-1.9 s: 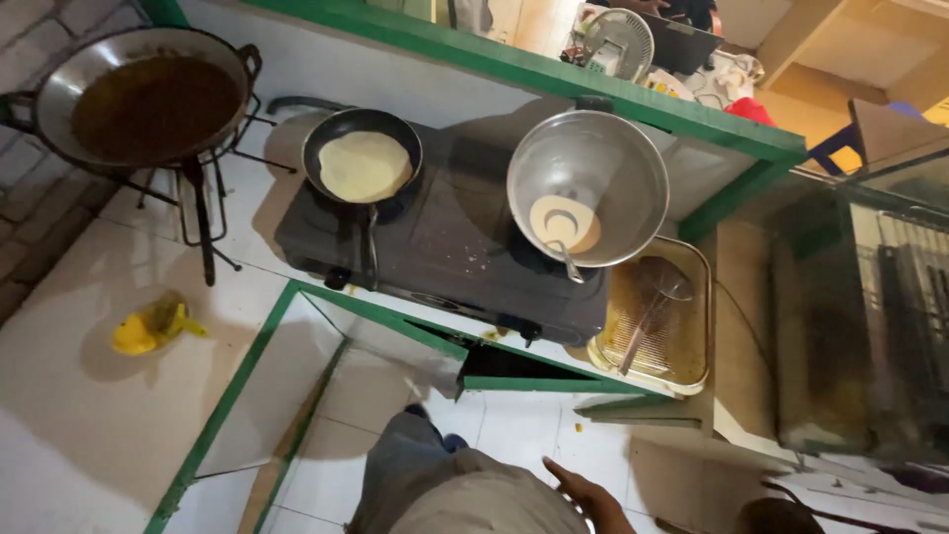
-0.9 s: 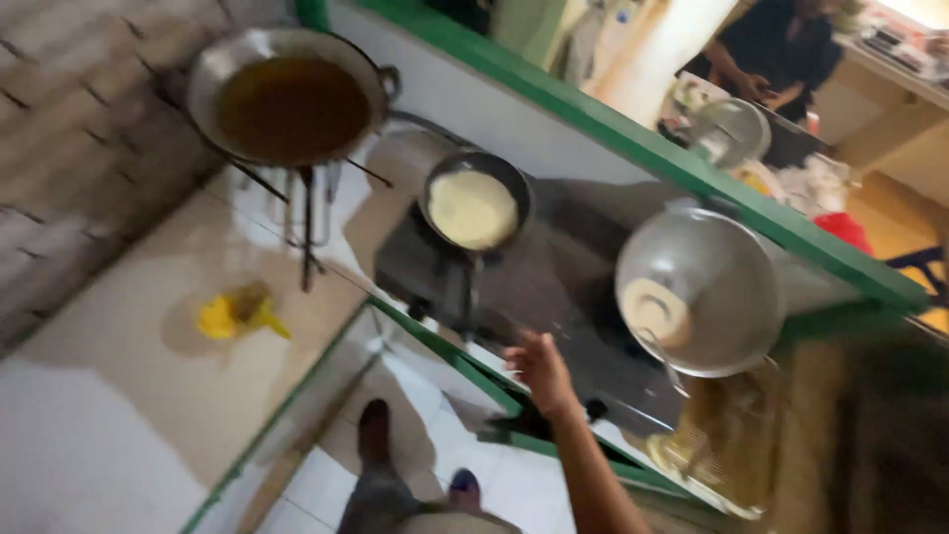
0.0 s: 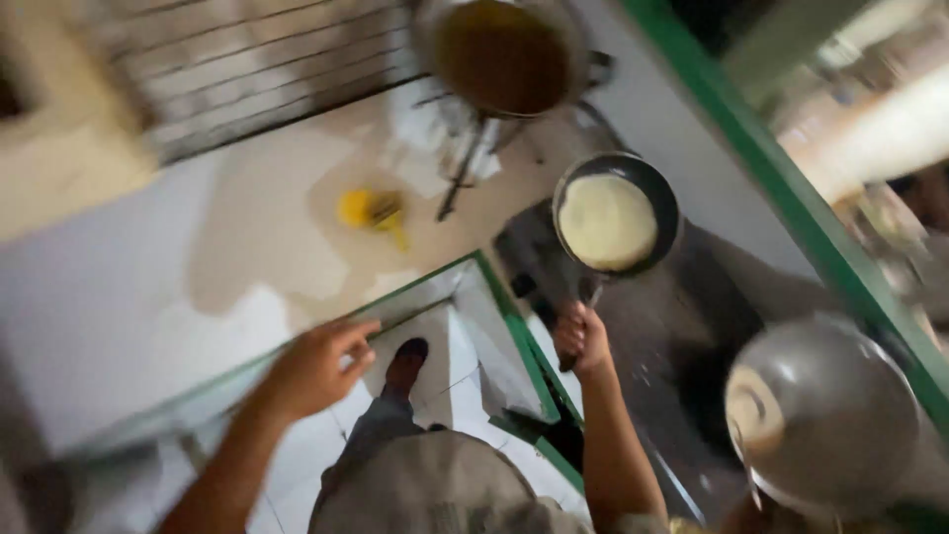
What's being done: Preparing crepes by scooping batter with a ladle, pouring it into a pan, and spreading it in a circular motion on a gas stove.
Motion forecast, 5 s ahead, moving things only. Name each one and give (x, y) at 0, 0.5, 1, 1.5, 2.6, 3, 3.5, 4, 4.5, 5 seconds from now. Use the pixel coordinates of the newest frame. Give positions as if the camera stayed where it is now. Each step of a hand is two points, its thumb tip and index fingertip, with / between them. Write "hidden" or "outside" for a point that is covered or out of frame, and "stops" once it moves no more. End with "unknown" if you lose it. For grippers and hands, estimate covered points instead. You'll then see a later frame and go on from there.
small black frying pan: (615, 218) (378, 322) (24, 479) outside (291, 269) (292, 283) (276, 281) (371, 231) (426, 194) (366, 164)
yellow-handled brush: (390, 220) (390, 220) (390, 220) (390, 220) (390, 220) (390, 220) (385, 180) (330, 249) (431, 167) (400, 157)
cooked thin crepe: (607, 223) (370, 338) (2, 493) hidden outside outside outside hidden hidden hidden
left hand: (370, 356)/(379, 327) outside outside outside (341, 375)/(349, 369) (332, 388)/(338, 399) (294, 395)/(303, 400) (331, 344)/(321, 343) (355, 307)/(347, 298) (342, 303)/(325, 311)
right hand: (579, 304)/(580, 321) (433, 428)/(453, 415) outside/(205, 530) outside (352, 361)/(361, 391) (416, 255)/(432, 260) (393, 180)/(393, 183) (370, 274)/(366, 263) (453, 184)/(466, 180) (426, 188)/(432, 174)

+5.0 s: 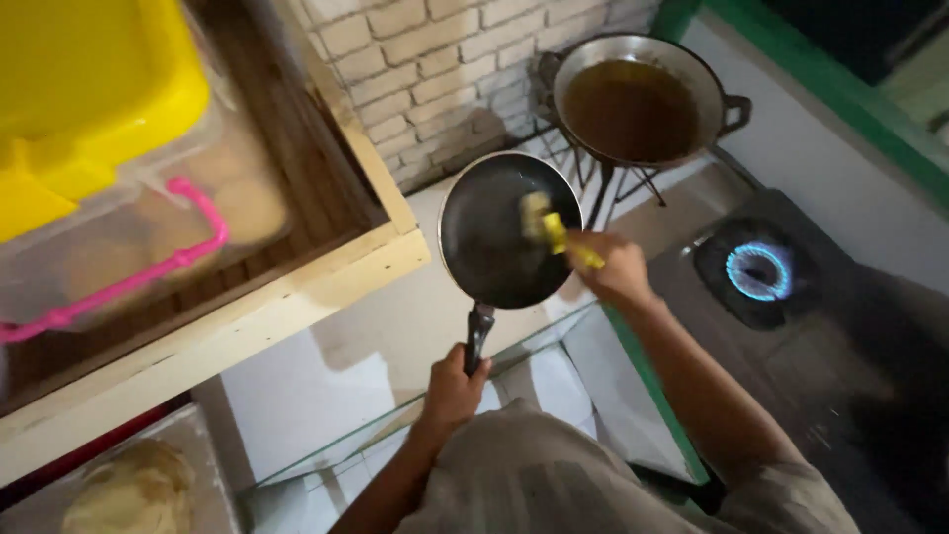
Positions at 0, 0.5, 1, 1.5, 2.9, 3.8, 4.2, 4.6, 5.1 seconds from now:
small black frying pan: (509, 231) (473, 222) (476, 250) (381, 337) (766, 386) (804, 393) (792, 389) (805, 390) (822, 386)
yellow-handled brush: (553, 228) (532, 212) (452, 262) (528, 255) (529, 268) stops
left hand: (488, 360)/(473, 367) (472, 353)/(464, 362) (458, 372)/(448, 378) (387, 432)/(383, 443) (682, 493)/(670, 476) (711, 476)/(696, 466) (699, 469)/(685, 461) (714, 474)/(698, 463) (732, 466)/(714, 458)
right hand: (569, 253)/(574, 239) (551, 230)/(546, 215) (483, 285)/(469, 261) (539, 253)/(537, 255) (941, 528)/outside outside outside outside outside

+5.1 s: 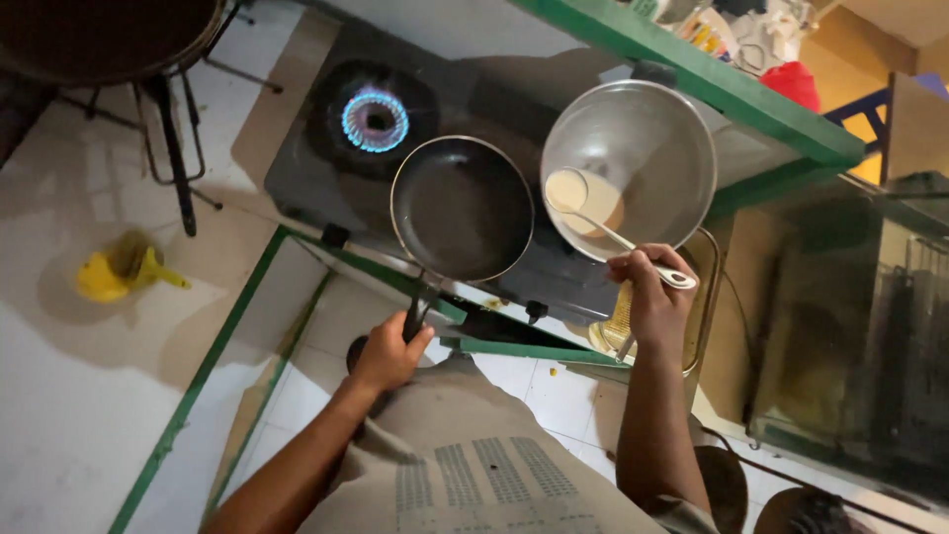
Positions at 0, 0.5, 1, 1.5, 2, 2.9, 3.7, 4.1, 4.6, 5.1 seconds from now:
small black frying pan: (461, 211) (445, 197) (436, 200) (443, 208) (403, 144) (313, 114) (305, 225) (347, 247) (378, 244) (390, 243)
metal ladle: (601, 224) (518, 248) (507, 245) (514, 202) (418, 124) (316, 208) (392, 290) (402, 277) (405, 264) (407, 267)
left hand: (431, 330)/(420, 331) (424, 318)/(414, 331) (418, 320)/(407, 336) (411, 325)/(409, 357) (403, 302)/(408, 313) (343, 306)/(336, 315) (321, 396)/(306, 415) (337, 384)/(335, 430) (350, 369)/(348, 402) (355, 365)/(345, 396)
right hand: (631, 251)/(626, 259) (537, 279)/(536, 288) (516, 306)/(519, 310) (530, 278)/(536, 281) (472, 212)/(469, 218) (418, 307)/(403, 287) (472, 359)/(464, 354) (489, 357)/(479, 363) (473, 357)/(470, 351) (469, 356)/(467, 354)

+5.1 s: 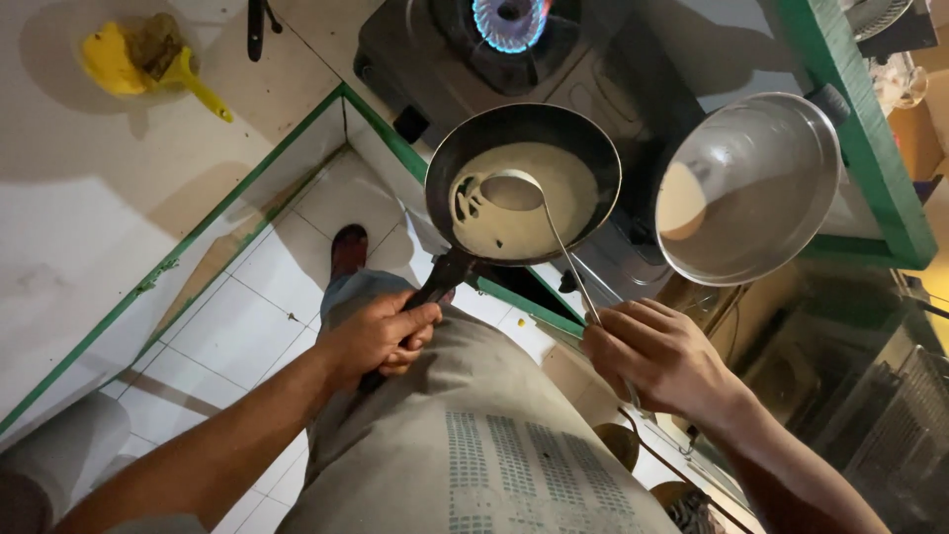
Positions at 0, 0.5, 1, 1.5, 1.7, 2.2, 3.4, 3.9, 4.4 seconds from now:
small black frying pan: (522, 187) (522, 186) (522, 199) (542, 203) (545, 206) (548, 187) (625, 91) (622, 94) (612, 85)
metal ladle: (552, 230) (545, 223) (540, 205) (542, 190) (546, 190) (533, 200) (598, 165) (570, 198) (581, 181)
left hand: (439, 300)/(421, 327) (438, 305)/(423, 326) (440, 322)/(416, 345) (438, 342)/(401, 367) (440, 344)/(409, 369) (443, 334)/(412, 352) (484, 291)/(472, 292) (483, 291)/(467, 299) (475, 284)/(469, 292)
right hand: (594, 350)/(584, 344) (594, 342)/(580, 339) (582, 310)/(571, 311) (577, 289)/(565, 288) (580, 288)/(565, 287) (566, 305)/(557, 303) (591, 365)/(586, 306) (575, 376)/(569, 318) (577, 372)/(568, 315)

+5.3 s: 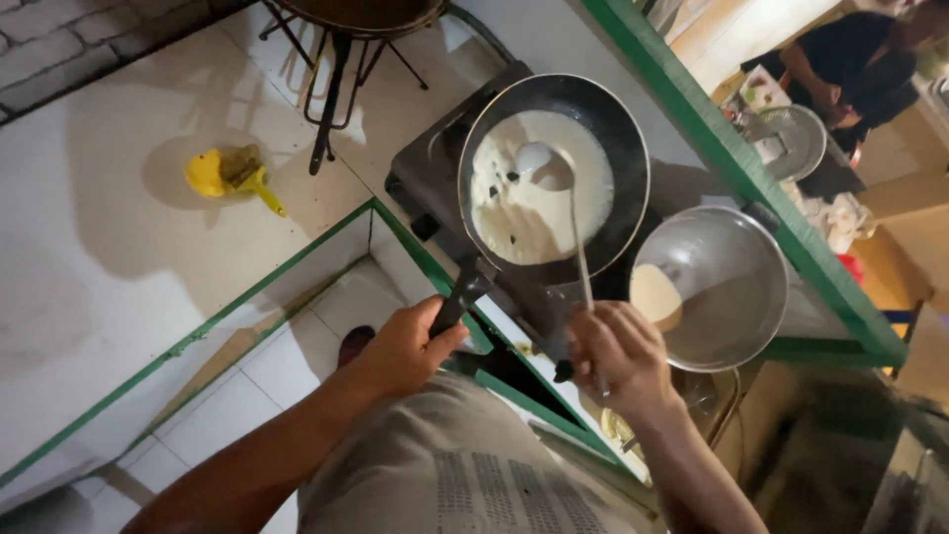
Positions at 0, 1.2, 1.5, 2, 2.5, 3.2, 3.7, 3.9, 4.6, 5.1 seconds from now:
small black frying pan: (553, 181) (538, 258) (537, 253) (558, 224) (542, 218) (542, 235) (546, 235) stops
metal ladle: (574, 220) (665, 318) (697, 305) (584, 280) (587, 277) (558, 250) (564, 249) (566, 248) (561, 247) (556, 246)
left hand: (460, 327)/(444, 342) (452, 367)/(440, 375) (455, 364)/(431, 373) (474, 344)/(452, 357) (471, 334)/(449, 357) (471, 345)/(449, 367) stops
right hand: (576, 364)/(569, 328) (659, 341)/(652, 344) (731, 352)/(712, 351) (618, 353)/(595, 355) (655, 317)/(631, 328) (580, 307)/(567, 311) (585, 310)/(572, 308) (593, 308)/(577, 310) (588, 305)/(572, 313) (580, 305)/(567, 306)

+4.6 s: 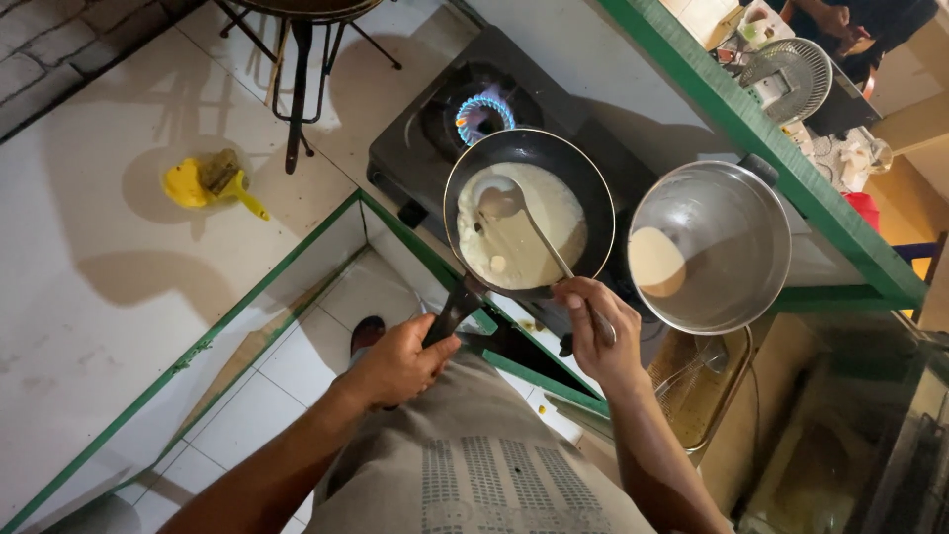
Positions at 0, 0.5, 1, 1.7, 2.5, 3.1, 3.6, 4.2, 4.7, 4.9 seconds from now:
small black frying pan: (529, 214) (532, 212) (533, 207) (539, 201) (521, 172) (492, 101) (496, 107) stops
metal ladle: (537, 231) (532, 231) (527, 236) (530, 234) (745, 268) (730, 308) (741, 297) (690, 292) (692, 285) (706, 293)
left hand: (463, 338)/(438, 363) (465, 336)/(443, 362) (461, 334)/(441, 357) (461, 331)/(440, 352) (447, 288)/(429, 300) (451, 195)/(437, 203) (439, 194)/(431, 202) (332, 249)/(351, 279) (321, 378)/(329, 340) (342, 329)/(336, 346)
right hand: (570, 290)/(555, 298) (562, 290)/(549, 292) (561, 305)/(545, 304) (562, 313)/(545, 310) (781, 315)/(772, 317) (753, 349)/(746, 344) (738, 325)/(738, 326) (706, 309)/(696, 303) (723, 304)/(713, 301) (720, 309)/(708, 306)

